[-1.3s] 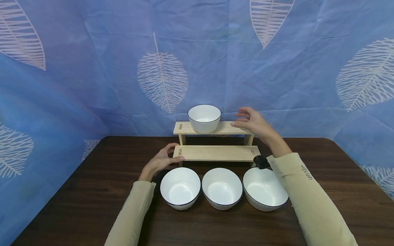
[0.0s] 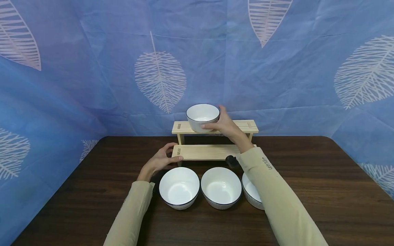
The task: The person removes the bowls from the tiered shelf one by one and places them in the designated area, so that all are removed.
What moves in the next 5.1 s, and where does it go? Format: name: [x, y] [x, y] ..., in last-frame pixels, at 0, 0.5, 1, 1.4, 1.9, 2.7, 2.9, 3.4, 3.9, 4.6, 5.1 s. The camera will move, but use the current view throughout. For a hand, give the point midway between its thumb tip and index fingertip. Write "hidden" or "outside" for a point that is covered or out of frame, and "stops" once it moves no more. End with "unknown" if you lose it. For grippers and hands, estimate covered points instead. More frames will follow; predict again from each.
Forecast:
white bowl with dark rim: [203, 118] [203, 118] [205, 118] [211, 116] [223, 115] [239, 120] [244, 121] [256, 125] [265, 128] [276, 135] [283, 141]
right hand: [216, 114] [215, 113] [214, 115] [221, 111] [233, 110] [250, 115] [255, 117] [266, 120] [276, 123] [288, 130] [294, 137]

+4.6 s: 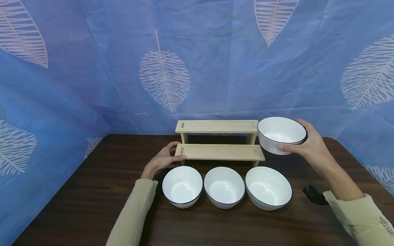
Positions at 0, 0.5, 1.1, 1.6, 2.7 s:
white bowl with dark rim: [281, 135] [288, 142] [297, 151] [303, 158] [308, 171]
right hand: [293, 131] [299, 138] [309, 147] [316, 155] [321, 166]

